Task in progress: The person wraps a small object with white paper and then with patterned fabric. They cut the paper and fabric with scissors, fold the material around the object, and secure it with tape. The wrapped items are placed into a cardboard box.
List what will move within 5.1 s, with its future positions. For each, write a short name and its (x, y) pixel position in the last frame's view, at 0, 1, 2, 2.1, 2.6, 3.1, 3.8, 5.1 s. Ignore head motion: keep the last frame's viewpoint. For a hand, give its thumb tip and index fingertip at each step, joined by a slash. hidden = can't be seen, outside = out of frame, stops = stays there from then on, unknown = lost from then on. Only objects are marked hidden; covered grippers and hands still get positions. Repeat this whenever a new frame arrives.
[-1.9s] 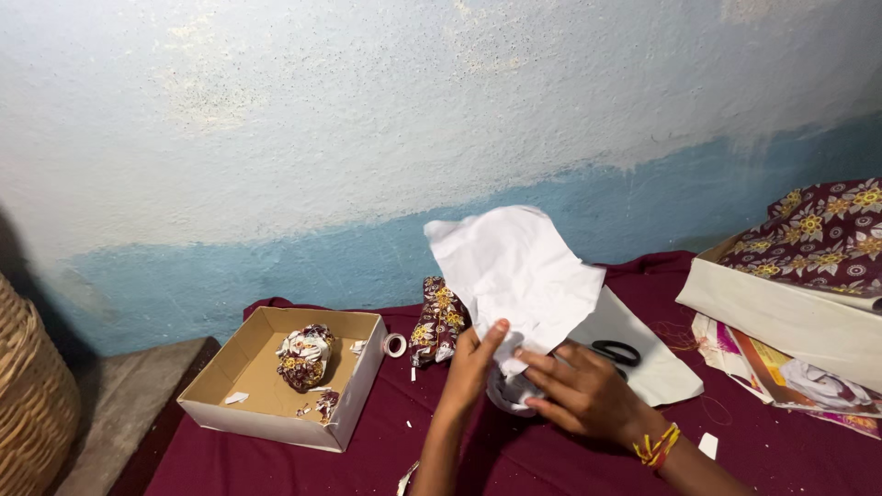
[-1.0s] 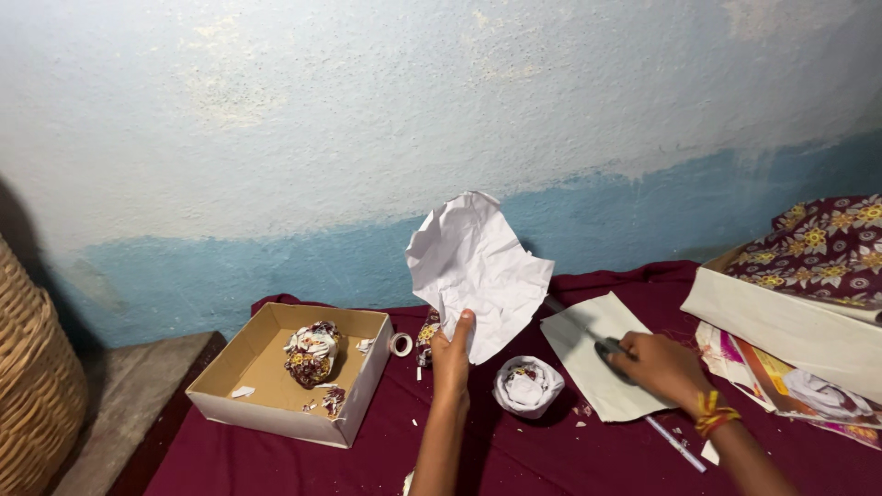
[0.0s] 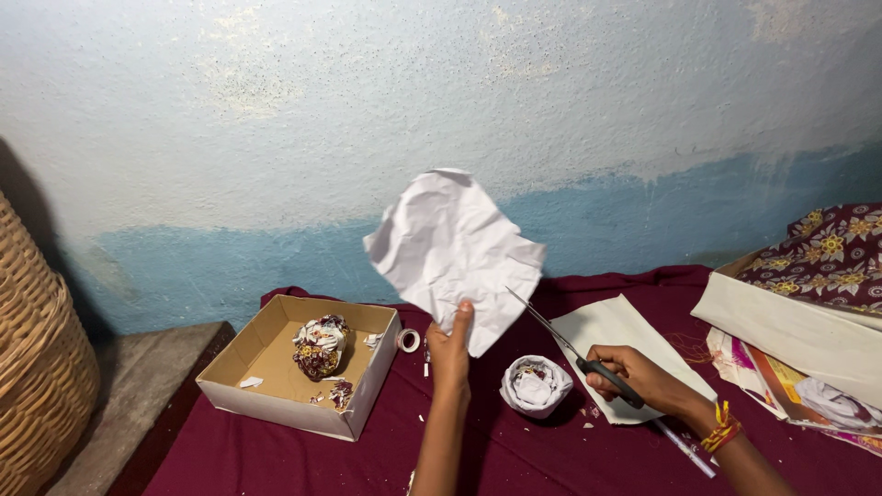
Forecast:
large crumpled white paper sheet: (453, 256) (478, 276) (510, 284) (518, 287) (529, 296) (427, 286) (446, 307) (495, 324)
black-handled scissors: (579, 355) (575, 358) (578, 352) (578, 353) (576, 345) (608, 353) (601, 358) (575, 377)
left hand: (469, 301)/(470, 318) (478, 308)/(465, 317) (511, 324)/(509, 336) (517, 327)/(509, 347) (505, 318)/(495, 334) (396, 304)/(395, 299) (407, 298)/(412, 299) (456, 310)/(464, 318)
right hand: (584, 378)/(598, 385) (579, 381)/(605, 394) (580, 374)/(601, 389) (581, 374)/(600, 389) (581, 373)/(606, 391) (617, 371)/(616, 383) (613, 392)/(613, 385) (593, 410)/(602, 407)

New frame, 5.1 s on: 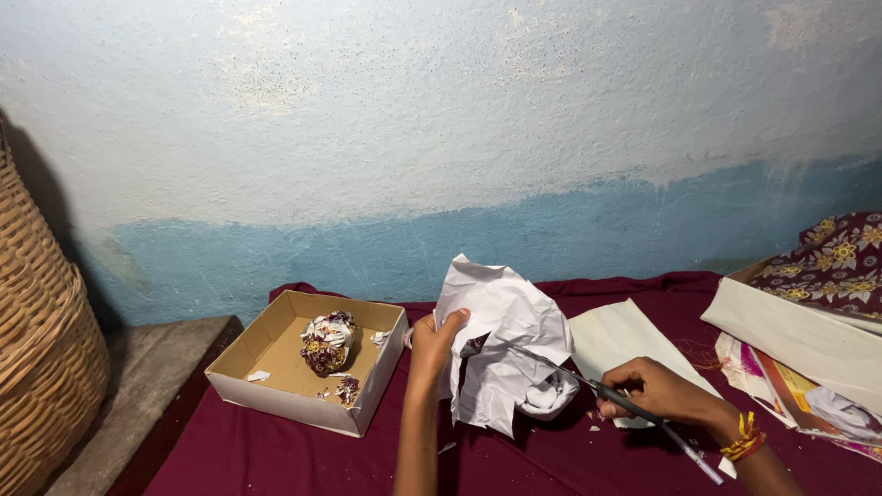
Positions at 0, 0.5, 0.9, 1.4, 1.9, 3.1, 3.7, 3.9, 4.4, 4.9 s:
large crumpled white paper sheet: (504, 325) (508, 325) (508, 326) (515, 329) (472, 285) (703, 312) (708, 323) stops
black-handled scissors: (582, 380) (583, 382) (584, 382) (582, 385) (607, 370) (628, 354) stops
small white paper piece: hidden hidden hidden hidden (499, 454) (499, 454) (532, 362) (550, 357) (572, 365) (582, 372)
left hand: (464, 311)/(472, 319) (468, 314)/(476, 318) (467, 312)/(475, 317) (481, 317)/(487, 317) (446, 306)/(451, 302) (480, 420)/(501, 358) (502, 336)/(502, 334) (522, 340)/(524, 340) (540, 347)/(550, 355) (566, 362)/(563, 349)
right hand: (599, 414)/(608, 412) (594, 411)/(609, 416) (595, 414)/(614, 417) (591, 414)/(613, 419) (605, 393)/(630, 402) (663, 329)/(678, 298) (579, 382)/(571, 344) (600, 355)/(581, 344) (582, 367)/(583, 362) (596, 360)/(603, 344)

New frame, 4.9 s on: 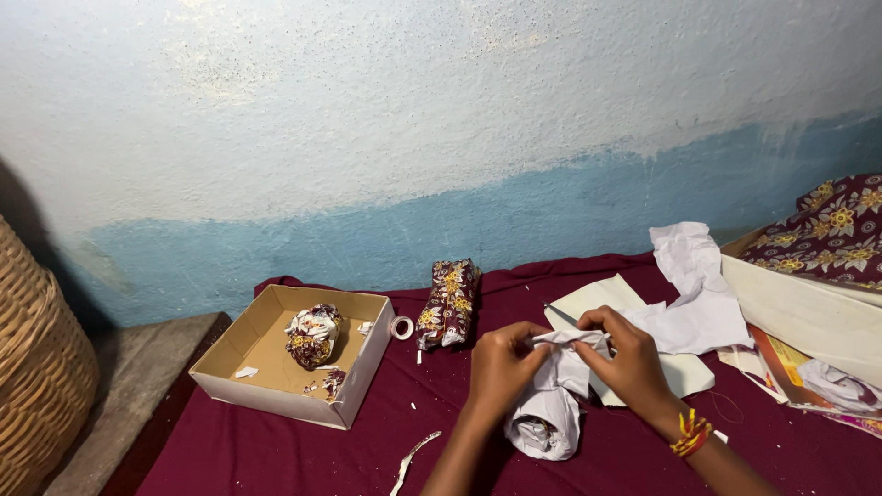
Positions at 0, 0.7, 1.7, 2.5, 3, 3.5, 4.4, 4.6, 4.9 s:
small white paper piece: (566, 357) (556, 336) (570, 343) (566, 339) (548, 338) (563, 339) (561, 338) (573, 341) (592, 321)
left hand: (548, 348)/(545, 335) (554, 350)/(559, 321) (569, 356)/(574, 329) (565, 348)/(556, 333) (540, 331)/(547, 318) (571, 352)/(566, 324) (559, 338)/(567, 334) (556, 346)/(562, 337) (521, 415)/(521, 325)
right hand: (579, 345)/(586, 328) (569, 352)/(566, 347) (594, 347)/(582, 350) (587, 342)/(581, 332) (573, 357)/(562, 330) (579, 346)/(573, 333) (581, 347)/(567, 331) (572, 353)/(572, 317) (594, 329)/(590, 313)

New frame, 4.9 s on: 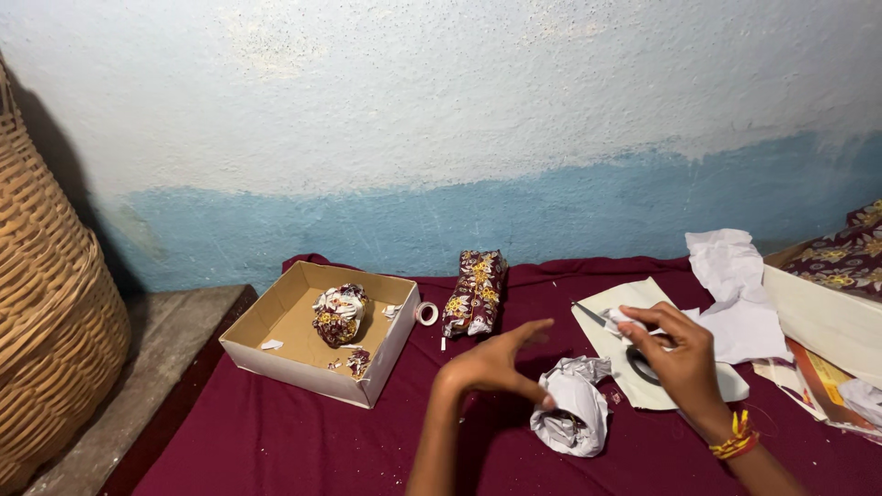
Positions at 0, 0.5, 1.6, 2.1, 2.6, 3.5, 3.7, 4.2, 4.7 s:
round bundle wrapped in white paper: (571, 413) (571, 412) (570, 382) (570, 375) (569, 383) (566, 389) (567, 389) (573, 386) (571, 372)
small white paper piece: (622, 321) (582, 364) (566, 369) (570, 371) hidden hidden hidden hidden hidden
left hand: (544, 408)/(547, 320) (564, 437)/(564, 336) (557, 343)/(561, 353) (563, 367)/(556, 352) (547, 366)/(523, 332) (566, 382)/(553, 373) (570, 383)/(554, 369) (573, 380)/(571, 349) (561, 356)/(565, 342)
right hand: (624, 329)/(621, 313) (592, 361)/(580, 343) (579, 369)/(573, 353) (573, 367)/(577, 359) (573, 373)/(565, 353) (573, 378)/(567, 360) (571, 379)/(567, 359) (574, 380)/(568, 332) (570, 365)/(563, 333)

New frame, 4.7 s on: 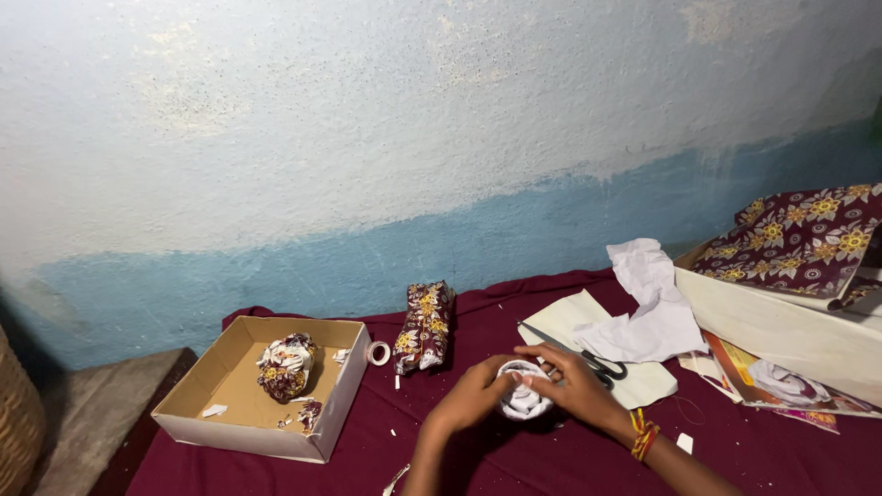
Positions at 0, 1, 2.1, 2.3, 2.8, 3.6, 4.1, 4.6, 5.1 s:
large crumpled white paper sheet: (650, 311) (650, 311) (650, 311) (650, 311) (628, 350) (737, 245) (806, 252) stops
black-handled scissors: (582, 358) (582, 358) (582, 358) (582, 358) (582, 358) (582, 358) (574, 355) (652, 309) (688, 336)
round bundle wrapped in white paper: (524, 390) (509, 376) (371, 311) (374, 310) (442, 322) (471, 343) (477, 348) (488, 356) (445, 335)
small cream rectangular sheet: (593, 351) (593, 351) (593, 351) (593, 351) (593, 351) (593, 351) (593, 351) (593, 351) (572, 330)
large maroon floral wrapping sheet with cream backing: (786, 284) (777, 262) (730, 269) (763, 278) (802, 295) stops
left hand: (515, 375)/(518, 360) (495, 361)/(501, 354) (344, 322)/(347, 309) (346, 322)/(351, 307) (418, 320)/(427, 308) (450, 334)/(456, 328) (458, 338)/(468, 332) (472, 343)/(485, 339) (423, 329)/(432, 321)
right hand: (524, 382)/(514, 351) (725, 281)/(756, 256) (708, 300)/(717, 288) (737, 303)/(759, 284) (638, 339)/(636, 330) (785, 273)/(784, 268) (569, 390)/(575, 353) (636, 338)/(648, 302) (583, 391)/(578, 370)

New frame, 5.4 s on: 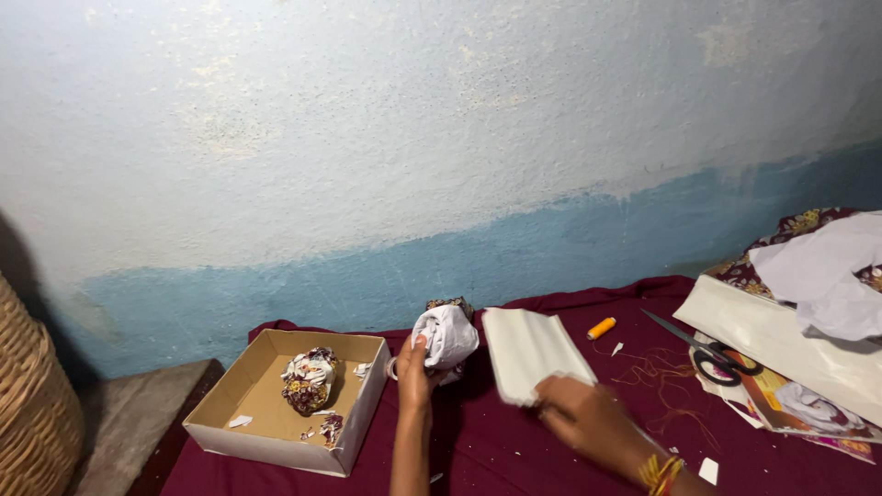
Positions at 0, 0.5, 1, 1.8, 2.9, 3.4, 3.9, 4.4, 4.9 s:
round bundle wrapped in white paper: (445, 338) (481, 345) (524, 381) (532, 388) (525, 416) (524, 416) (519, 404) (515, 406) (529, 410)
small cream rectangular sheet: (535, 355) (519, 408) (519, 408) (519, 408) (519, 408) (524, 409) (518, 401) stops
left hand: (420, 337)/(430, 326) (458, 343)/(467, 331) (502, 370)/(514, 370) (509, 377)/(523, 369) (475, 428)/(460, 404) (501, 453)/(472, 397) (504, 454)/(500, 428) (519, 451)/(511, 444) (516, 436)/(510, 418)
right hand: (544, 412)/(540, 393) (573, 411)/(576, 404) (601, 358)/(599, 358) (595, 356)/(601, 319) (528, 452)/(512, 385) (548, 447)/(518, 389) (547, 431)/(515, 377) (546, 430)/(515, 378) (532, 459)/(519, 381)

